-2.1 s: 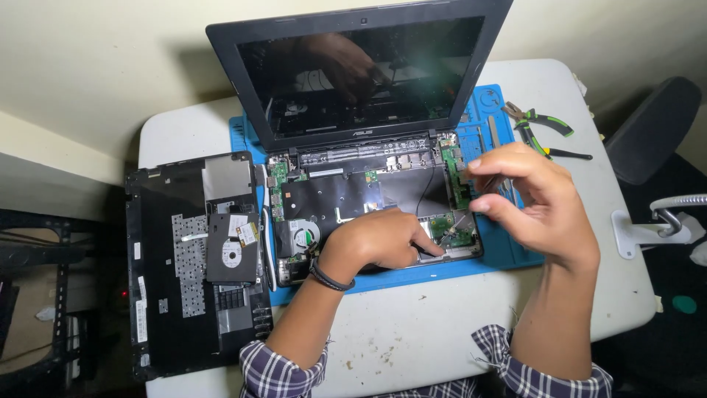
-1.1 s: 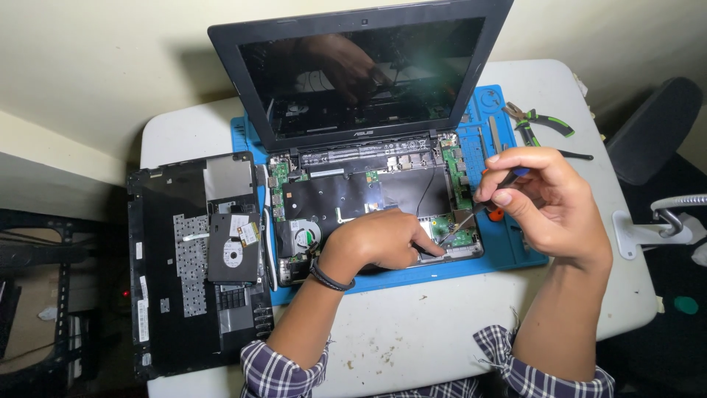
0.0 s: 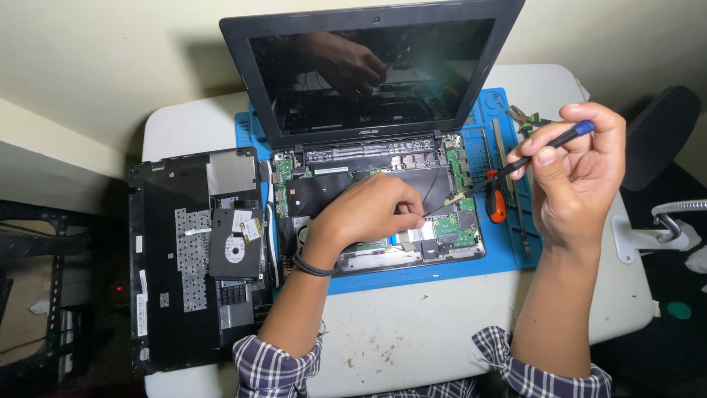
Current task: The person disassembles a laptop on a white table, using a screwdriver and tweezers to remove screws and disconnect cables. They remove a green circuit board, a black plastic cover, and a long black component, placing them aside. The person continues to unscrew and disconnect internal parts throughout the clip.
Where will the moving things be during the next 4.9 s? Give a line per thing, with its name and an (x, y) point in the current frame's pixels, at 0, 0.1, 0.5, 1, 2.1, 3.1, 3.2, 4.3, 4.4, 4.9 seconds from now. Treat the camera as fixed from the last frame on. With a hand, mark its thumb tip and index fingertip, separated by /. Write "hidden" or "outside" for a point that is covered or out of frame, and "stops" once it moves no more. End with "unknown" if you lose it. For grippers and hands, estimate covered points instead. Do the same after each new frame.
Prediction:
black screwdriver with blue cap: (514, 166) (512, 164) (493, 164) (484, 163) (379, 204) (379, 192) (383, 188) (406, 161) (401, 163) (374, 141)
left hand: (419, 222)/(414, 231) (415, 205)/(416, 215) (431, 198)/(431, 198) (432, 211)/(429, 175) (323, 181)/(327, 178) (335, 183)/(336, 190) (337, 184)/(338, 192) (335, 173)/(353, 166) (336, 173)/(353, 166) (363, 151)/(373, 143)
right hand: (539, 147)/(567, 117) (535, 144)/(564, 117) (507, 149)/(531, 124) (496, 151)/(516, 128) (402, 175)/(401, 167) (396, 194)/(396, 189) (400, 188)/(399, 184) (426, 146)/(432, 148) (421, 148)/(428, 146) (374, 125)/(371, 117)

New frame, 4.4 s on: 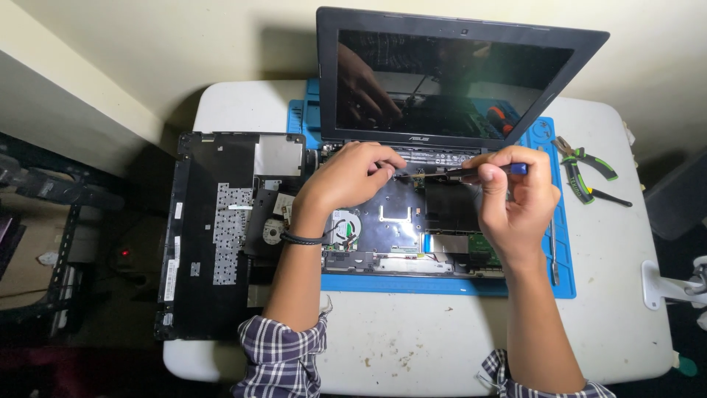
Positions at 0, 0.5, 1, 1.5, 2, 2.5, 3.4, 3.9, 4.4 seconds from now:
black screwdriver with blue cap: (464, 172) (440, 148) (441, 141) (437, 137) (424, 130) (430, 131) (434, 132) (442, 131) (458, 134)
left hand: (389, 173)/(404, 168) (426, 156)/(437, 149) (430, 156)/(438, 144) (429, 155)/(427, 147) (422, 146)/(425, 132) (426, 142)/(421, 146) (428, 145)/(410, 150) (437, 148)/(423, 147) (439, 152)/(448, 140)
right hand: (491, 161)/(496, 161) (451, 131)/(452, 123) (457, 140)/(449, 130) (453, 138)/(447, 124) (434, 128)/(422, 116) (430, 123)/(425, 113) (417, 141)/(421, 105) (440, 128)/(439, 120) (472, 132)/(455, 123)

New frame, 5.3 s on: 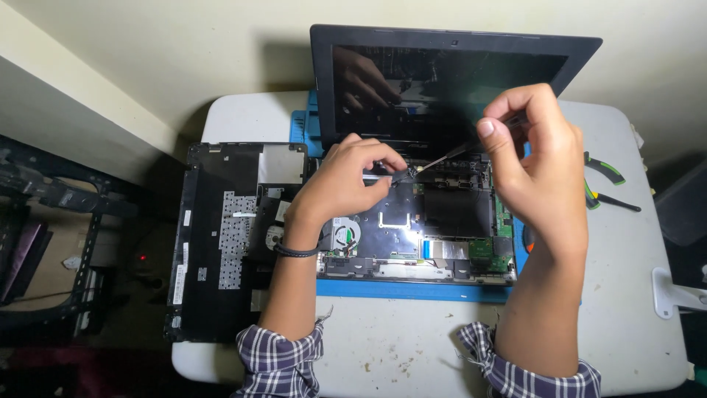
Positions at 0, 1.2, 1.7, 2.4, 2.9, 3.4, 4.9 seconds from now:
black screwdriver with blue cap: (470, 145) (479, 144) (473, 147) (404, 159) (401, 173) (408, 202) (418, 181)
green L-shaped circuit board: (504, 223) (504, 223) (504, 223) (504, 223) (504, 223) (503, 212) (499, 195)
left hand: (388, 179)/(405, 172) (408, 166)/(405, 165) (421, 184)/(431, 161) (394, 171)/(403, 146) (385, 184)/(395, 183) (402, 206)/(404, 214) (419, 191)/(418, 197)
right hand: (489, 120)/(496, 125) (502, 114)/(510, 122) (492, 116)/(502, 125) (416, 152)/(430, 155) (480, 217)/(483, 223) (477, 236)/(491, 243) (498, 196)/(533, 164)

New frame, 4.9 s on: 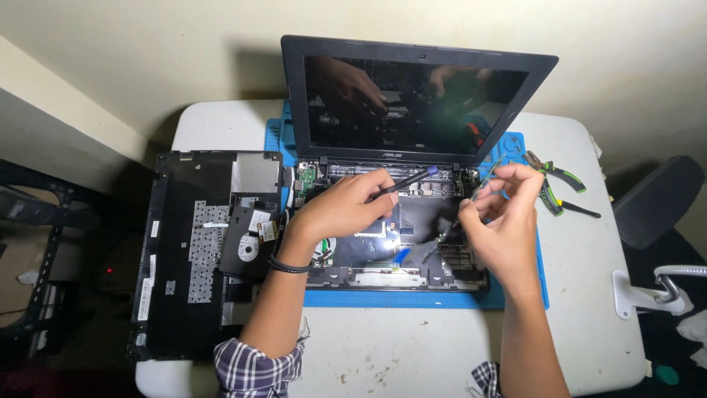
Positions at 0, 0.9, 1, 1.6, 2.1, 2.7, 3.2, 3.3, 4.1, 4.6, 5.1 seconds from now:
black screwdriver with blue cap: (392, 189) (377, 189) (378, 188) (387, 182) (400, 185) (381, 175) (385, 177) (386, 177) (339, 155) (372, 196) (375, 201)
green L-shaped circuit board: (470, 203) (393, 197) (394, 197) (374, 196) (383, 195) (368, 188) (375, 192) (377, 192) (394, 212) (385, 219) (390, 222)
white ribbon cable with blue tab: (416, 254) (432, 238) (432, 238) (425, 221) (422, 226) hidden hidden hidden (439, 254) stops
left hand: (393, 199)/(393, 205) (393, 215)/(384, 208) (394, 216)/(385, 208) (398, 219)/(362, 208) (405, 220)/(375, 213) (391, 209)/(387, 202) (395, 208)/(392, 203) (397, 208)/(396, 198) (362, 172)/(360, 169) (369, 225)/(377, 207) (374, 230)/(372, 220)
right hand: (470, 204)/(502, 173) (431, 234)/(423, 188) (431, 233)/(422, 199) (439, 210)/(436, 195) (430, 214)/(425, 198) (411, 236)/(406, 202) (416, 227)/(407, 208) (421, 224)/(410, 207) (445, 202)/(427, 202) (426, 197)/(420, 186) (428, 231)/(435, 216)

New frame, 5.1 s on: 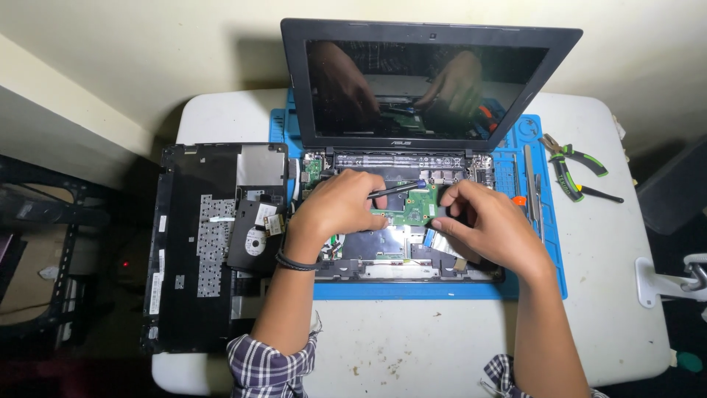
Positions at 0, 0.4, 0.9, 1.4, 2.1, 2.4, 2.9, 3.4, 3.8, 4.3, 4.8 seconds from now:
black screwdriver with blue cap: (382, 192) (390, 192) (392, 187) (416, 183) (406, 171) (405, 167) (397, 145) (401, 142) (395, 181) (420, 184) (393, 183)
white ribbon cable with blue tab: (450, 245) (444, 243) (443, 245) (435, 201) (438, 192) (427, 186) (414, 184) (430, 172) (407, 158) (374, 178) (337, 182)
left hand: (381, 222)/(379, 213) (389, 195)/(392, 206) (388, 192)/(390, 207) (426, 205)/(429, 197) (427, 197)/(421, 189) (424, 188)/(421, 181) (406, 170)/(411, 169) (416, 157)/(422, 149) (401, 141)/(403, 138) (377, 169)/(374, 166) (341, 167)/(338, 166)
right hand: (438, 223)/(446, 206) (440, 239)/(447, 228) (438, 246)/(447, 241) (437, 199)/(440, 195) (430, 202)/(448, 214) (418, 206)/(435, 211) (437, 197)/(438, 196) (408, 214)/(422, 191) (420, 218)/(414, 208) (462, 194)/(455, 189) (429, 193)/(427, 185)

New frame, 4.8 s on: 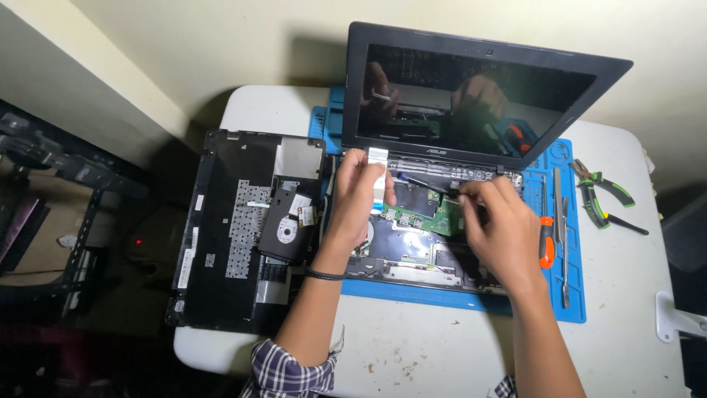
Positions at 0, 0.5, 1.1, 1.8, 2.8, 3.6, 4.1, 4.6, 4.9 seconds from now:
white ribbon cable with blue tab: (377, 180) (327, 172) (307, 176) (310, 174) (308, 173) (305, 171) (335, 178) (400, 215) (405, 211)
white and gray toothbrush: (326, 216) (326, 216) (326, 216) hidden (326, 219) (327, 209) (414, 173) (449, 191) (433, 197)
left hand: (381, 167)/(378, 166) (321, 149)/(333, 149) (302, 153)/(311, 157) (306, 152)/(315, 159) (305, 150)/(314, 156) (300, 148)/(310, 154) (334, 160)/(337, 166) (419, 190)/(441, 184) (418, 193)/(435, 188)
right hand: (462, 201)/(461, 194) (366, 212)/(361, 212) (326, 250)/(326, 237) (315, 280)/(317, 265) (322, 271)/(327, 267) (324, 262)/(316, 254) (478, 184)/(479, 185) (516, 193)/(512, 192) (491, 207)/(469, 183)

